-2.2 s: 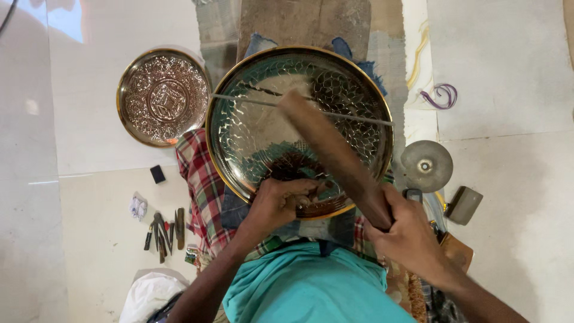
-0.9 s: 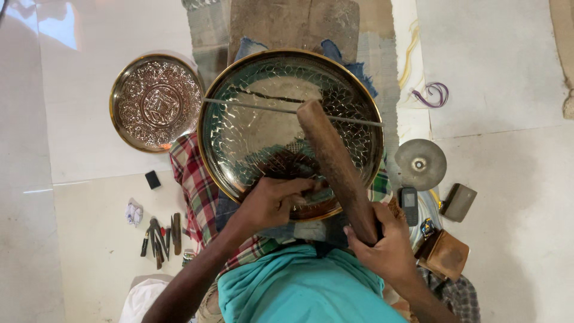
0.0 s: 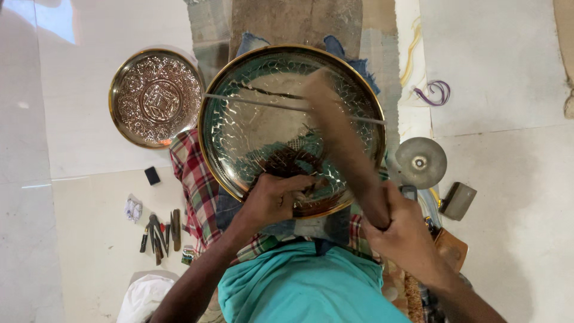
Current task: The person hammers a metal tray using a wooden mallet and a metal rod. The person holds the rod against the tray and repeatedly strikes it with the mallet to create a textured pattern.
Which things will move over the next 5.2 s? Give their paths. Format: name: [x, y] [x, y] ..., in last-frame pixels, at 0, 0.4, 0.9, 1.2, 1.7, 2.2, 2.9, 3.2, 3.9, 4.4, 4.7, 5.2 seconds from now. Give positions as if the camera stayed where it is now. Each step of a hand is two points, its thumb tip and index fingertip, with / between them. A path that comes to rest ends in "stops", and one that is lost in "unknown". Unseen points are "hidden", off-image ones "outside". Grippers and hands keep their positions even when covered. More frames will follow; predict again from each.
wooden mallet: [348, 149] [329, 165] [336, 144] [315, 162] [333, 126] [306, 155] [309, 154] [320, 144] [352, 125] [323, 157] [335, 152] [313, 143]
metal punch rod: [314, 183] [310, 180] [312, 182] [305, 183] [307, 177] [304, 182] [305, 182] [310, 178] [314, 179] [307, 175] [315, 176] [307, 173]
left hand: [293, 194]/[312, 181] [290, 189]/[311, 171] [289, 188]/[313, 176] [290, 184]/[312, 172] [293, 185]/[311, 174] [291, 184]/[308, 172] [292, 183]/[307, 177] [290, 188]/[308, 177] [289, 190]/[309, 172] [290, 181]/[304, 165] [289, 186]/[309, 169] [288, 176]/[308, 170]
right hand: [366, 217]/[376, 198] [354, 220]/[368, 194] [362, 215]/[371, 187] [366, 222]/[373, 180] [361, 195]/[375, 174] [364, 214]/[363, 173] [365, 212]/[363, 175] [371, 205]/[372, 176] [366, 194]/[384, 182] [360, 217]/[363, 189] [349, 214]/[361, 191] [368, 205]/[372, 176]

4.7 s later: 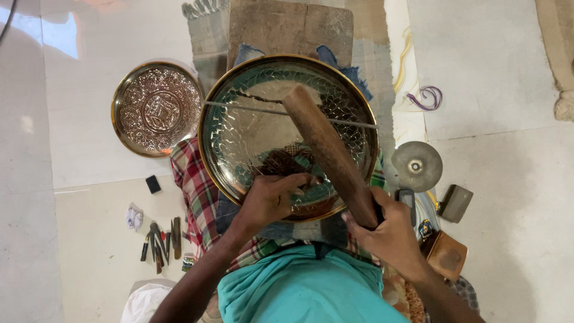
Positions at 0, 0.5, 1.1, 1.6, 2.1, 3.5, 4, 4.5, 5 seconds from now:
wooden mallet: [332, 157] [310, 148] [305, 157] [307, 159] [312, 161] [299, 157] [291, 107] [282, 130] [279, 145]
metal punch rod: [313, 181] [305, 178] [302, 180] [303, 180] [304, 180] [295, 179] [299, 169] [299, 171] [297, 174]
left hand: [288, 192]/[307, 174] [287, 182]/[306, 175] [284, 183]/[304, 174] [287, 184]/[307, 170] [289, 191]/[305, 170] [284, 181]/[301, 163] [288, 176]/[301, 162] [284, 177]/[299, 165] [284, 182]/[301, 169]
right hand: [347, 218]/[359, 194] [365, 208]/[369, 179] [364, 210]/[364, 179] [358, 215]/[362, 181] [360, 218]/[364, 187] [360, 206]/[354, 167] [347, 186]/[355, 157] [354, 196]/[351, 159] [346, 190]/[351, 160]

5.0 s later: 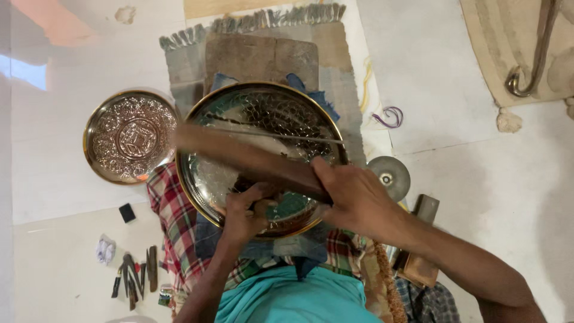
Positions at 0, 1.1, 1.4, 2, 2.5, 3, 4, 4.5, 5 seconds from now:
wooden mallet: [255, 165] [258, 167] [266, 164] [282, 168] [267, 160] [270, 171] [277, 134] [262, 138] [281, 95]
metal punch rod: [275, 193] [275, 194] [277, 193] [276, 192] [275, 191] [274, 193] [271, 185] [271, 183] [269, 180]
left hand: [263, 202]/[278, 187] [265, 200]/[278, 182] [266, 207]/[278, 189] [255, 197]/[277, 183] [259, 200]/[276, 188] [261, 205]/[274, 184] [252, 191]/[271, 179] [250, 191]/[269, 180] [252, 188]/[267, 173]
right hand: [321, 205]/[324, 175] [324, 207]/[323, 176] [331, 214]/[329, 179] [317, 221]/[323, 189] [325, 214]/[328, 184] [324, 214]/[327, 189] [321, 209]/[330, 184] [320, 207]/[325, 179] [320, 172]/[330, 148]

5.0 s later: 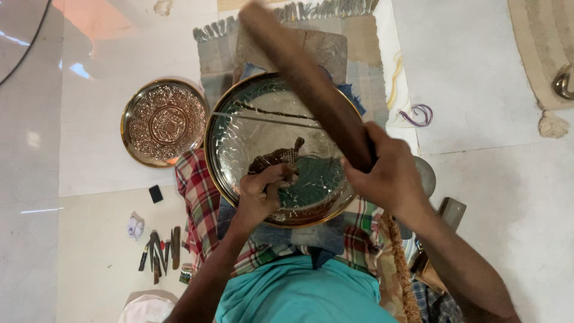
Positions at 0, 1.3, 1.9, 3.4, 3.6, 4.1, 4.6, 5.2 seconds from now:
wooden mallet: [309, 87] [276, 141] [292, 140] [325, 175] [324, 176] [339, 182] [319, 141] [298, 149]
metal punch rod: [291, 171] [290, 175] [294, 173] [302, 178] [302, 177] [294, 175] stops
left hand: [274, 178]/[290, 164] [274, 180]/[291, 170] [273, 181]/[292, 167] [276, 186]/[298, 169] [274, 192]/[300, 170] [271, 186]/[293, 168] [267, 180]/[291, 169] [268, 186]/[290, 168]
right hand: [343, 166]/[355, 142] [334, 193]/[336, 159] [339, 201]/[347, 170] [347, 225]/[359, 212] [347, 227]/[360, 209] [338, 232]/[354, 221] [326, 205]/[345, 190] [335, 211]/[343, 188]

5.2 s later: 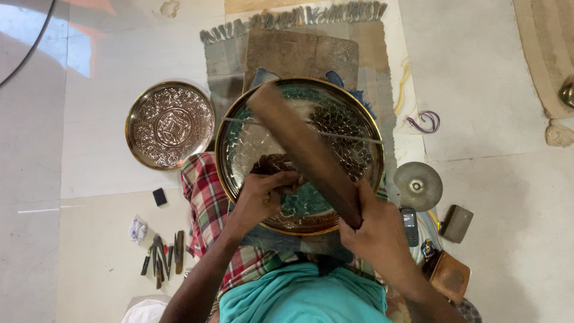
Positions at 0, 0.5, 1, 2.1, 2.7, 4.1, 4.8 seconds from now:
wooden mallet: [308, 155] [314, 168] [327, 173] [333, 181] [382, 170] [298, 167] [295, 184]
metal punch rod: [299, 180] [300, 181] [307, 183] [313, 189] [174, 203] hidden hidden
left hand: [275, 192]/[298, 174] [279, 193]/[300, 174] [283, 197]/[305, 176] [284, 194]/[311, 180] [191, 204]/[176, 196] [303, 218]/[307, 198] [301, 217]/[306, 198]
right hand: [344, 218]/[352, 196] [347, 218]/[356, 196] [344, 231]/[357, 210] [351, 236]/[363, 224] [348, 232]/[362, 219] [356, 216]/[352, 183] [366, 214]/[362, 182]

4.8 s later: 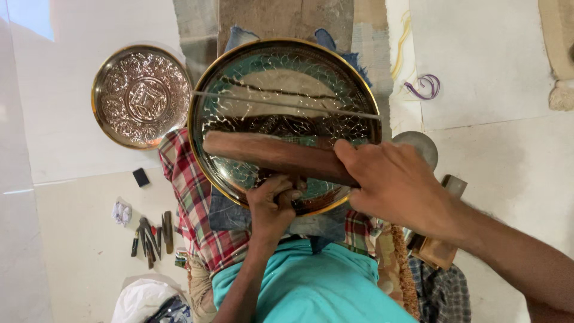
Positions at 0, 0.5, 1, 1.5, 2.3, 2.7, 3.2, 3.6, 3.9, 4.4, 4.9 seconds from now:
wooden mallet: [280, 158] [280, 149] [277, 133] [278, 119] [293, 136] [286, 134] [295, 126] [293, 147] [286, 154] stops
left hand: [290, 191]/[294, 171] [290, 193]/[294, 174] [290, 191]/[297, 174] [291, 193]/[299, 173] [292, 194]/[303, 172] [289, 191]/[303, 176] [300, 194]/[300, 174] [298, 196]/[305, 176] stops
right hand: [358, 188]/[353, 153] [357, 188]/[348, 149] [352, 183]/[352, 146] [353, 184]/[355, 150] [352, 190]/[351, 166] [357, 192]/[355, 159] [350, 188]/[352, 160] [361, 191]/[353, 162] [364, 194]/[359, 159] [362, 193]/[354, 152] [362, 195]/[354, 161]

